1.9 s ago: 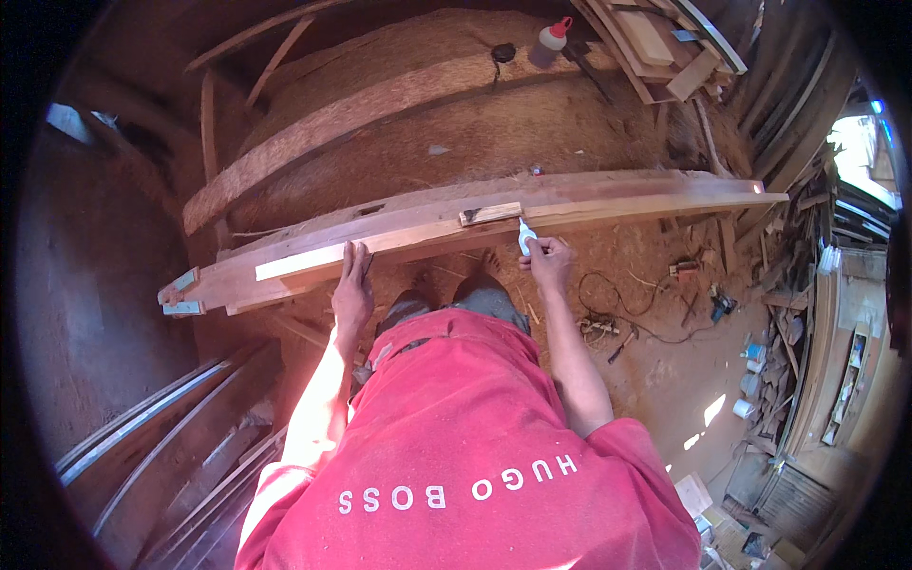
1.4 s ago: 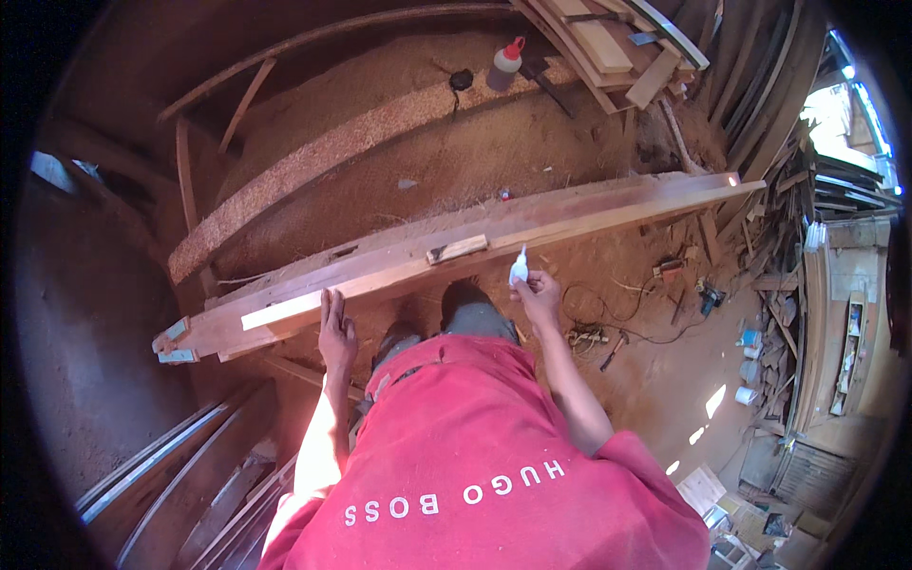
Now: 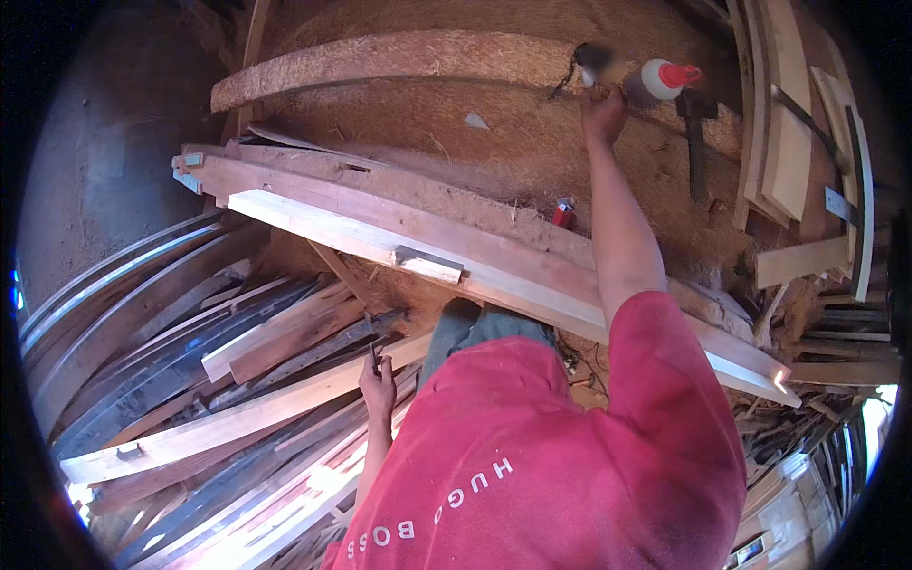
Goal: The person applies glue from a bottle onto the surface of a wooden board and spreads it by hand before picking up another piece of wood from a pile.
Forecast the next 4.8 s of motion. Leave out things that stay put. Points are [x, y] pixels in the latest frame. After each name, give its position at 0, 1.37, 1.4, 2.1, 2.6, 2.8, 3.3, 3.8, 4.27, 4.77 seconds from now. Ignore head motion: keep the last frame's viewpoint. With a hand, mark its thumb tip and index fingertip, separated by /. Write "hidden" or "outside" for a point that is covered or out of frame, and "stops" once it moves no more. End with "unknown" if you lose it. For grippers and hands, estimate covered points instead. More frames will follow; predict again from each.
long pale board with a hinge: [463, 279] [560, 338] [561, 337] [549, 361] [508, 432] [461, 470] outside outside [193, 530] [148, 487]
dark pen: [373, 359] [518, 326] [519, 325] [520, 336] [488, 416] [449, 436] [314, 511] [240, 553] [173, 517] [143, 460]
left hand: [386, 360]/[380, 350] [546, 323]/[528, 319] [547, 322]/[527, 318] [549, 341]/[532, 332] [530, 422]/[502, 394] [496, 445]/[466, 419] [329, 527]/[302, 506] [241, 562]/[222, 550] [170, 514]/[174, 505] [138, 456]/[134, 449]
right hand: [587, 93]/[601, 91] [614, 364]/[626, 337] [614, 364]/[626, 337] [658, 395]/[681, 361] [641, 426]/[671, 398] [619, 432]/[651, 404] [516, 433]/[529, 411] [374, 432]/[344, 417] [270, 407]/[230, 378] [226, 390]/[188, 365]

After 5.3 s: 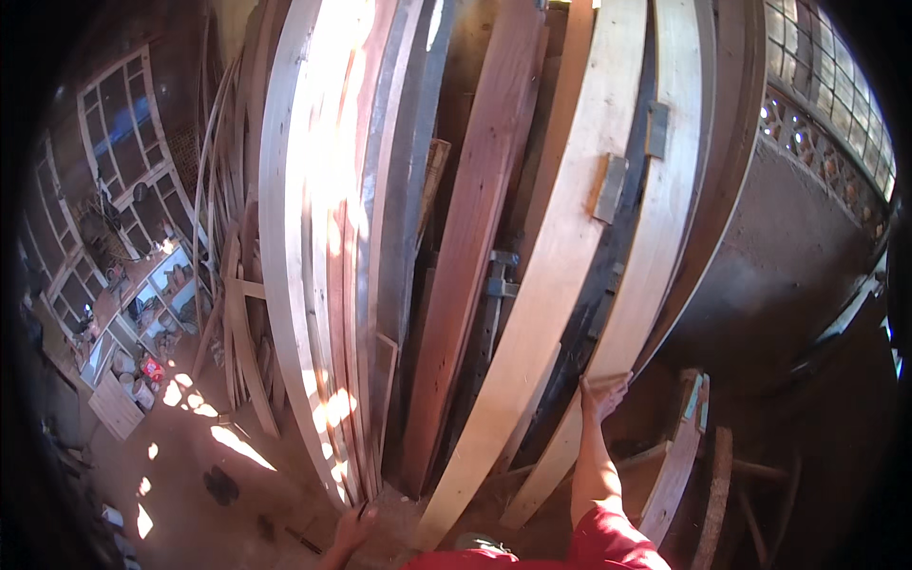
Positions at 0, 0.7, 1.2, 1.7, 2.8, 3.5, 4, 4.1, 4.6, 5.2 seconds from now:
long pale board with a hinge: [653, 256] [640, 292] stops
dark pen: [362, 510] [454, 477] [556, 559] hidden hidden hidden hidden hidden hidden hidden
long reddish-brown board: [472, 214] [472, 214] [472, 214] [472, 214] [418, 147] hidden hidden hidden hidden hidden
left hand: [366, 519]/[366, 513] [454, 479]/[461, 463] [416, 503]/[421, 503] [494, 278]/[458, 242] [430, 350]/[363, 291] [295, 565]/[327, 543] outside outside unknown
right hand: [574, 379]/[626, 371] [453, 494]/[456, 478] [559, 562]/[571, 548] outside outside unknown

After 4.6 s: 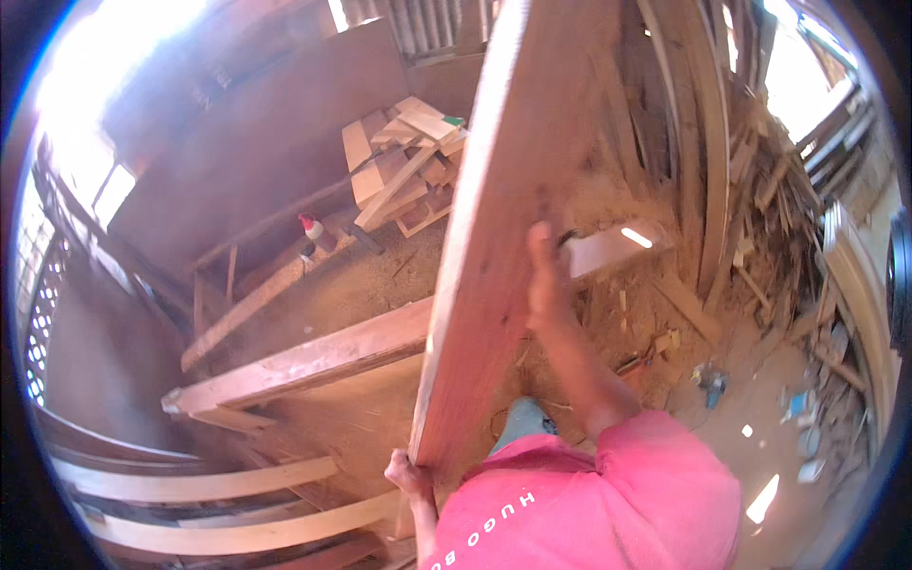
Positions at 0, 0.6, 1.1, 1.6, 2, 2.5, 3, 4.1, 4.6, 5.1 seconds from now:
dark pen: [564, 238] hidden hidden hidden hidden [565, 337] [552, 320] [508, 312] [542, 410] [576, 413]
long reddish-brown board: [502, 249] [516, 336] [425, 357] [394, 377] [425, 358] [420, 366] [456, 365] [446, 349] [450, 326] [452, 334]
left hand: [393, 456]/[409, 465] [508, 277]/[504, 305] [455, 293]/[443, 316] [433, 326]/[425, 318] [425, 334]/[429, 331] [330, 363]/[337, 351] [327, 370]/[333, 358] [292, 379]/[303, 355] [477, 292]/[477, 278] [503, 254]/[505, 269]
right hand: [535, 230]/[523, 218] [637, 161]/[636, 173] [608, 244]/[603, 263] [557, 288]/[569, 298] [544, 284]/[552, 299] [554, 327]/[563, 348] [537, 308]/[547, 320] [493, 306]/[507, 321] [540, 408]/[543, 412] [568, 410]/[570, 413]

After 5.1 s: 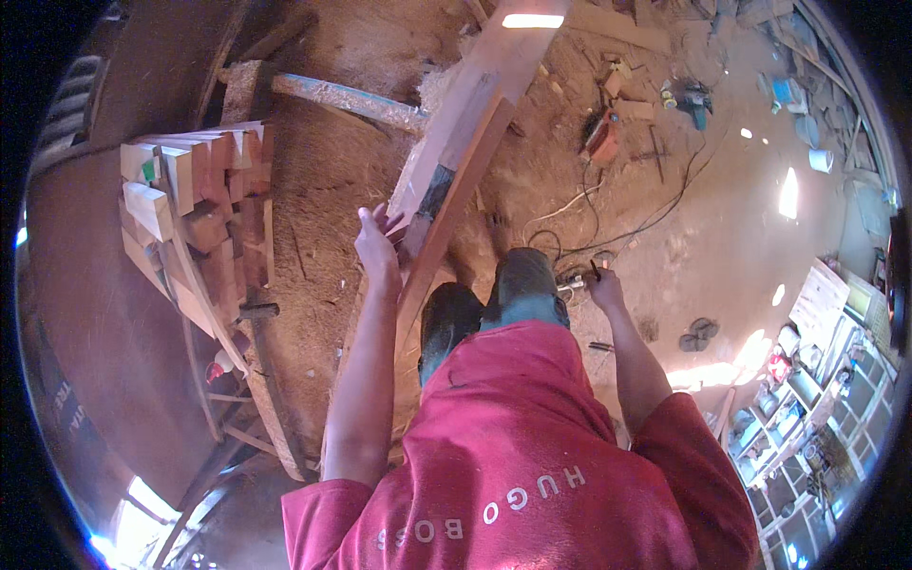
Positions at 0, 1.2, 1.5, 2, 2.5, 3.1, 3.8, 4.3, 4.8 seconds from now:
dark pen: [596, 271] hidden hidden [577, 289] [599, 308] [654, 314] [717, 324] [774, 287] [814, 256]
long reddish-brown board: [406, 278] [355, 342] [368, 351] [364, 327] [416, 330] [538, 269] stops
left hand: [377, 207]/[395, 209] [418, 239]/[406, 216] [430, 259]/[417, 222] [420, 275]/[413, 247] [406, 274]/[402, 262] [518, 245]/[507, 236] [648, 185]/[636, 179] [737, 156]/[731, 147] [766, 158]/[745, 151]
right hand: [587, 275]/[590, 272] [574, 297]/[581, 294] [586, 279]/[590, 276] [575, 298]/[580, 289] [593, 307]/[597, 309] [651, 315]/[649, 313] [718, 320]/[715, 316] [728, 291]/[722, 297] [812, 252]/[810, 257]

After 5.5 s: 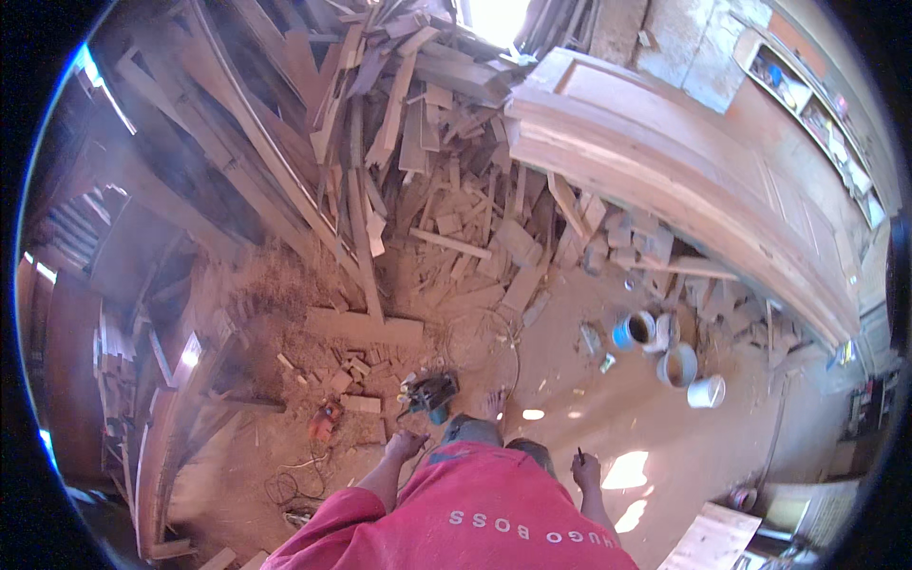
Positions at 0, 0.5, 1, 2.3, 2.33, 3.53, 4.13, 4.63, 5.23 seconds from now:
dark pen: [580, 457] [595, 321] [569, 130] [534, 94] [534, 95] [545, 99] [555, 104] stops
left hand: [422, 441]/[418, 440] [433, 373]/[429, 368] [434, 364]/[428, 367] [317, 125]/[316, 128] [316, 122]/[315, 124] [320, 116]/[316, 128] [328, 117]/[322, 125] [310, 111]/[303, 117] [310, 102]/[299, 104]
right hand: [573, 456]/[573, 460] [585, 322]/[584, 327] [559, 122]/[553, 123] [524, 98]/[533, 88] [525, 99]/[534, 89] [535, 105]/[546, 95] [545, 111]/[554, 98] stops

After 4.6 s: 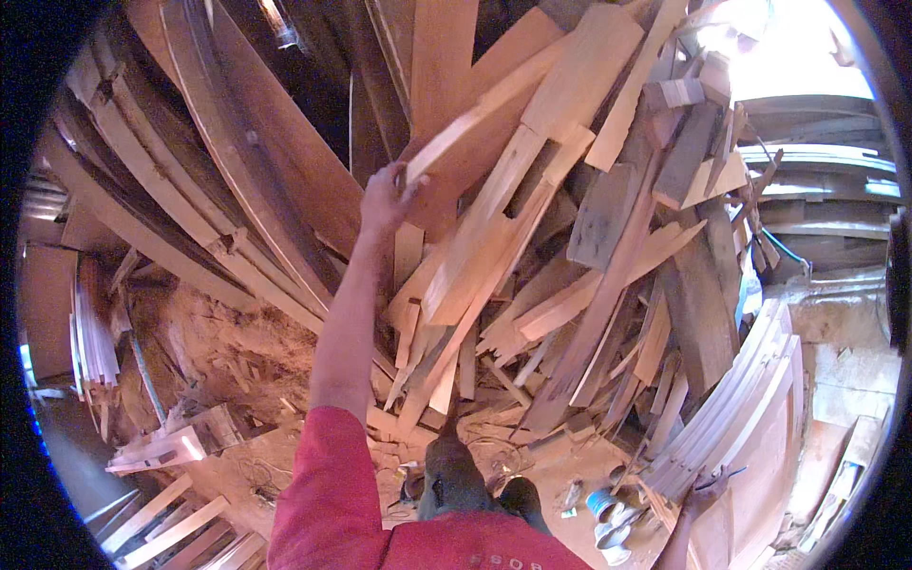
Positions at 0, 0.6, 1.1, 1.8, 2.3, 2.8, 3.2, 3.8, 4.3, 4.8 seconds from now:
thin pale wooden strip: [482, 107] [491, 121] [500, 141] [460, 148] [460, 148] [460, 148] [460, 148] hidden hidden hidden
scrap plank with a rectangular slot: [530, 157] [530, 157] [530, 157] [503, 174] [510, 158] [444, 102] [438, 28] [548, 83] [540, 63] [580, 79]
left hand: [426, 179]/[407, 169] [434, 200]/[405, 181] [462, 219]/[430, 198] [497, 265]/[455, 232] [481, 261]/[456, 241] [426, 211]/[384, 193] [415, 66]/[380, 43] [432, 178]/[405, 158] [410, 182]/[391, 155] [420, 272]/[403, 242]

